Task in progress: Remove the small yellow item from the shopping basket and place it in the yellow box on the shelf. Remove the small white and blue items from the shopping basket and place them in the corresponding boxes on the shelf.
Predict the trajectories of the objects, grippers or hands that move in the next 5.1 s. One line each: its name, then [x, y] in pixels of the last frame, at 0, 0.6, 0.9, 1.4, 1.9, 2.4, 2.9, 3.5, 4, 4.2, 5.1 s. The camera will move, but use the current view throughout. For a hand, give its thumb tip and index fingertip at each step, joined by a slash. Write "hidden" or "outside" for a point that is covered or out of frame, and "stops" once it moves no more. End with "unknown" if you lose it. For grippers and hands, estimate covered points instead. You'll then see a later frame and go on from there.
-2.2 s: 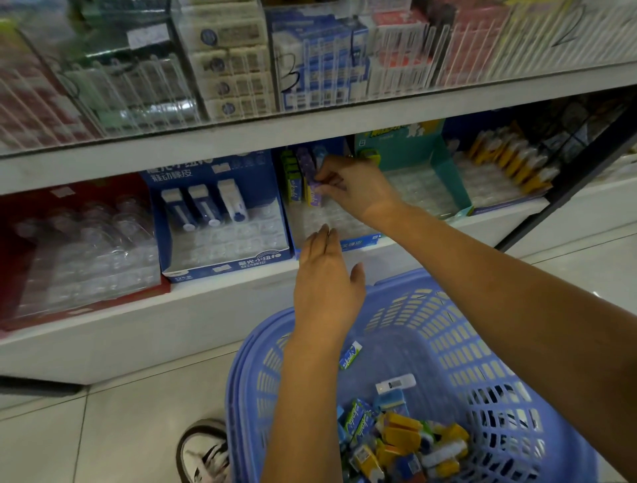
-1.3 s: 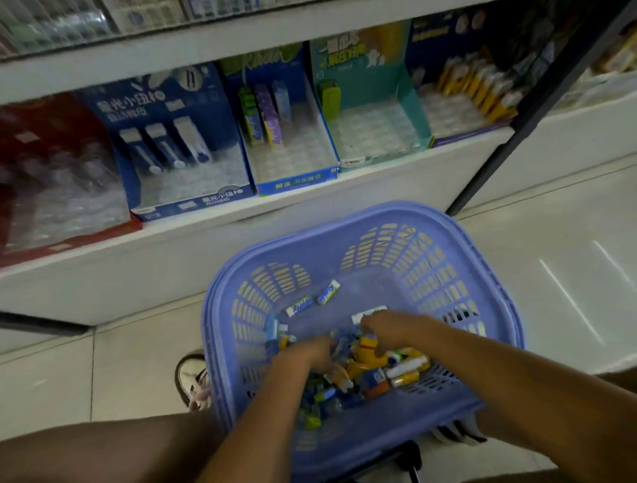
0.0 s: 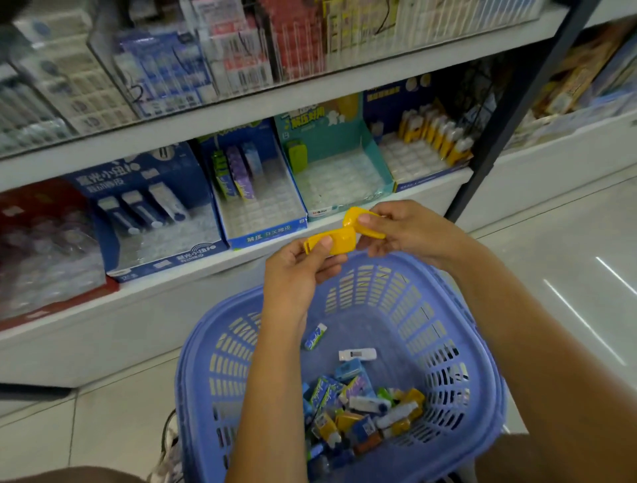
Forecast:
flat yellow eraser: [364, 222] [336, 150] [320, 150] [318, 151] stops
flat yellow eraser: [331, 241] [298, 223] [304, 223] [309, 222] [307, 218] [333, 148] [321, 158] stops
left hand: [328, 238]/[334, 237] [294, 226]/[302, 216] [300, 228]/[308, 217] [302, 228]/[310, 218] [304, 229]/[308, 220] [343, 202]/[321, 179] [351, 226]/[328, 190] [352, 229]/[330, 193] [316, 381]/[316, 371] [325, 432]/[319, 401] [373, 406]/[362, 410]
right hand: [356, 218]/[355, 232] [337, 148]/[335, 129] [331, 139]/[319, 135] [322, 137]/[328, 131] [335, 148]/[327, 126] [343, 145]/[340, 130] [325, 144]/[314, 132] [332, 155]/[328, 149] [349, 335]/[351, 328] [387, 404]/[372, 374] [387, 399]/[384, 401]

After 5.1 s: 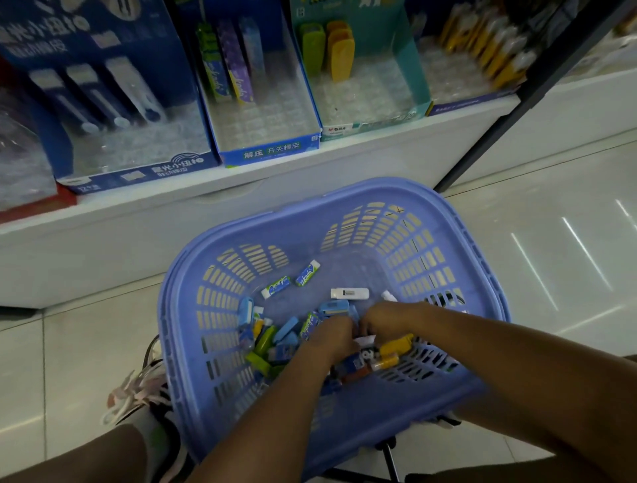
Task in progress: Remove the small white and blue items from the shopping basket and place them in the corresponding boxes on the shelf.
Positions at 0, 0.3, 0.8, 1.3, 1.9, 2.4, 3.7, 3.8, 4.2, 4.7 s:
white and blue eraser: hidden hidden [356, 297] [237, 167] [171, 85] stops
white and blue eraser: hidden [362, 328] [327, 270] [163, 171] [122, 187] [115, 162] [141, 106] stops
flat yellow eraser: hidden hidden hidden hidden hidden hidden [325, 368] [325, 368] [337, 340] [350, 308]
yellow stick eraser with white cap: hidden hidden [316, 363] [316, 363] [316, 363] [316, 363] [316, 363] [316, 363] [316, 362] [321, 349]
left hand: [363, 343]/[351, 345] [350, 334]/[346, 329] [332, 258]/[325, 259] [147, 161]/[170, 172] [108, 182]/[111, 174] [102, 162]/[98, 153] [243, 194]/[256, 220] [295, 252]/[289, 271] [315, 358]/[310, 353] [324, 348]/[318, 342]
right hand: [377, 337]/[373, 338] [384, 305]/[376, 282] [348, 286]/[361, 282] [245, 157]/[234, 149] [166, 73]/[165, 53] [100, 57]/[115, 64] [261, 201]/[263, 200] [324, 270]/[326, 276] [333, 356]/[345, 355] [336, 294]/[343, 304]

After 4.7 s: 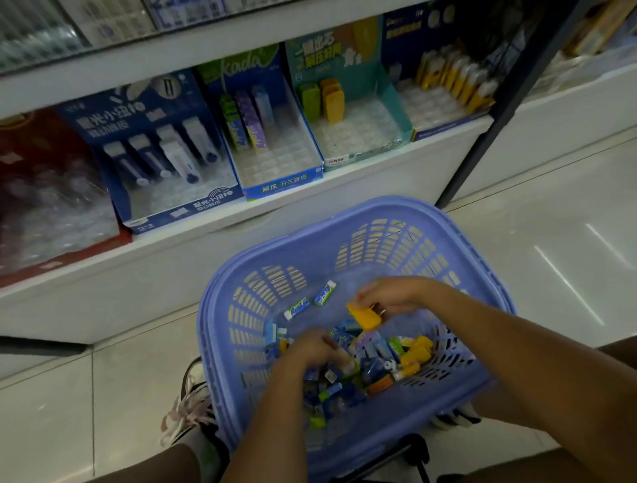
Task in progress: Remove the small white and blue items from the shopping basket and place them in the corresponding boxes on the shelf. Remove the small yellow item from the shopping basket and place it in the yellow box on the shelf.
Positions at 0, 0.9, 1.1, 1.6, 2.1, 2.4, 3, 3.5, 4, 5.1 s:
flat yellow eraser: [364, 315] [349, 110] [345, 114] [339, 111] stops
yellow stick eraser with white cap: [343, 361] [309, 195] [317, 200] [313, 202] [312, 198] [322, 195] [385, 112] [448, 73] [441, 80] [439, 80]
left hand: [346, 360]/[340, 355] [300, 183]/[319, 180] [309, 188]/[327, 185] [306, 190]/[324, 185] [303, 187]/[325, 182] [313, 184]/[322, 180] [370, 105]/[390, 110] [391, 165]/[382, 132] [391, 160]/[382, 129] [348, 383]/[364, 340]
right hand: [351, 305]/[359, 313] [348, 107]/[339, 87] [345, 107]/[333, 88] [347, 109]/[341, 89] [343, 110]/[339, 98] [343, 148]/[329, 121] [388, 117]/[390, 102] [454, 65]/[450, 55] [449, 57]/[448, 59] [419, 352]/[399, 320]

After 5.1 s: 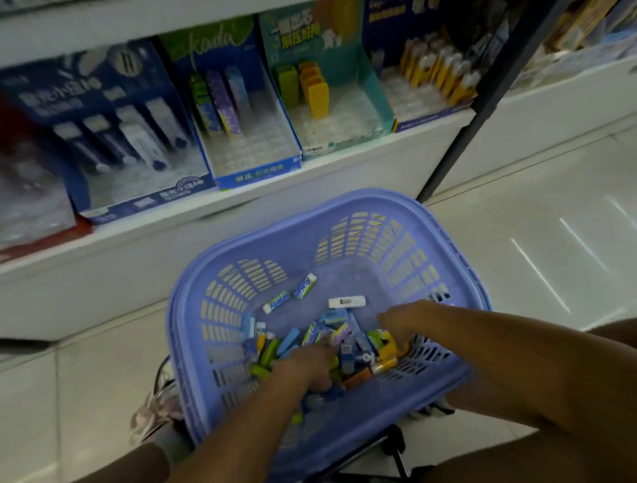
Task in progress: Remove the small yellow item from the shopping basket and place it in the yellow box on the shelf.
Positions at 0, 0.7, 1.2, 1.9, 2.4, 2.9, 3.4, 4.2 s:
flat yellow eraser: [390, 344] [376, 277] [340, 179] [337, 91] [326, 96] [319, 107] stops
flat yellow eraser: hidden [363, 285] [272, 212] [280, 187] [284, 187] [287, 189] [315, 177] [328, 110]
left hand: [325, 378]/[342, 333] [370, 302]/[361, 276] [282, 208]/[299, 210] [262, 167]/[303, 179] [267, 168]/[306, 179] [280, 169]/[304, 177] [318, 178]/[303, 164] [348, 172]/[328, 127]
right hand: [397, 345]/[378, 313] [353, 272]/[366, 289] [340, 186]/[327, 174] [332, 95]/[346, 68] [329, 97]/[319, 73] [328, 101]/[320, 96] [310, 152]/[302, 143] [336, 112]/[326, 97]

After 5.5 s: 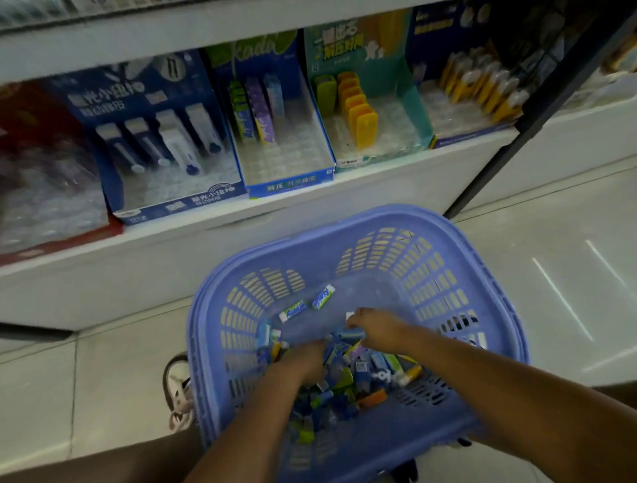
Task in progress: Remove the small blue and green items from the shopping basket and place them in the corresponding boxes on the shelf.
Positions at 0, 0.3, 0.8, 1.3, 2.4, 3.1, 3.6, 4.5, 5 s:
green and blue wrapped eraser: hidden hidden [342, 321] [314, 243] [247, 133] [247, 125] stops
green and blue wrapped eraser: hidden hidden hidden [301, 229] [226, 192] [264, 175] [252, 129] [252, 139] [252, 139]
left hand: [315, 355]/[313, 341] [303, 348]/[299, 342] [335, 323]/[330, 322] [311, 236]/[318, 243] [224, 191]/[240, 190] [261, 187]/[270, 181] [296, 203]/[274, 164] [325, 252]/[330, 273] [330, 396]/[335, 355]
right hand: [361, 335]/[346, 322] [341, 348]/[323, 337] [349, 335]/[326, 311] [322, 246]/[303, 214] [242, 118]/[241, 110] [262, 170]/[254, 154] [248, 121]/[246, 112] [317, 234]/[336, 238] [379, 354]/[392, 355]

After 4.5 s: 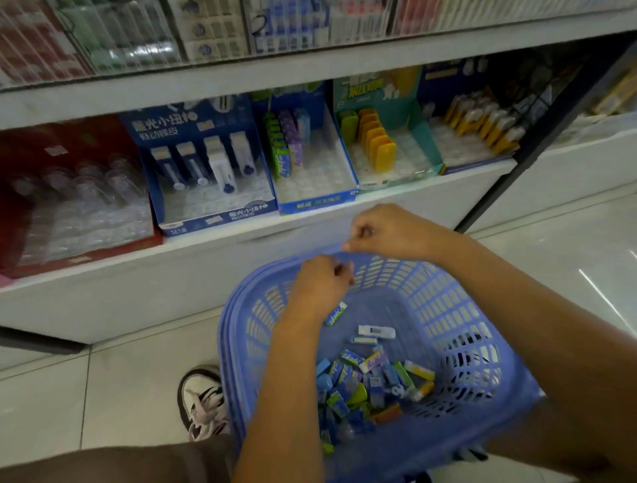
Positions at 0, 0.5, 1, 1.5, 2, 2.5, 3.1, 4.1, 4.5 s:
green and blue wrapped eraser: [404, 376] [404, 376] [399, 354] [392, 327] [340, 203] [283, 161] [283, 169] stops
light blue and pink eraser: hidden hidden hidden [377, 312] [305, 199] [243, 194] [256, 190] [304, 129] [306, 133]
left hand: [347, 264]/[351, 284] [346, 409]/[349, 369] [350, 374]/[344, 378] [381, 321]/[379, 329] [309, 208]/[325, 212] [251, 201]/[266, 201] [265, 203]/[273, 197] [331, 216]/[315, 179] [330, 216]/[316, 179]
right hand: [341, 247]/[359, 250] [392, 368]/[405, 368] [390, 381]/[403, 372] [374, 316]/[396, 319] [352, 199]/[347, 182] [287, 158]/[283, 145] [285, 164]/[278, 148] [307, 119]/[305, 112] [310, 122]/[309, 119]

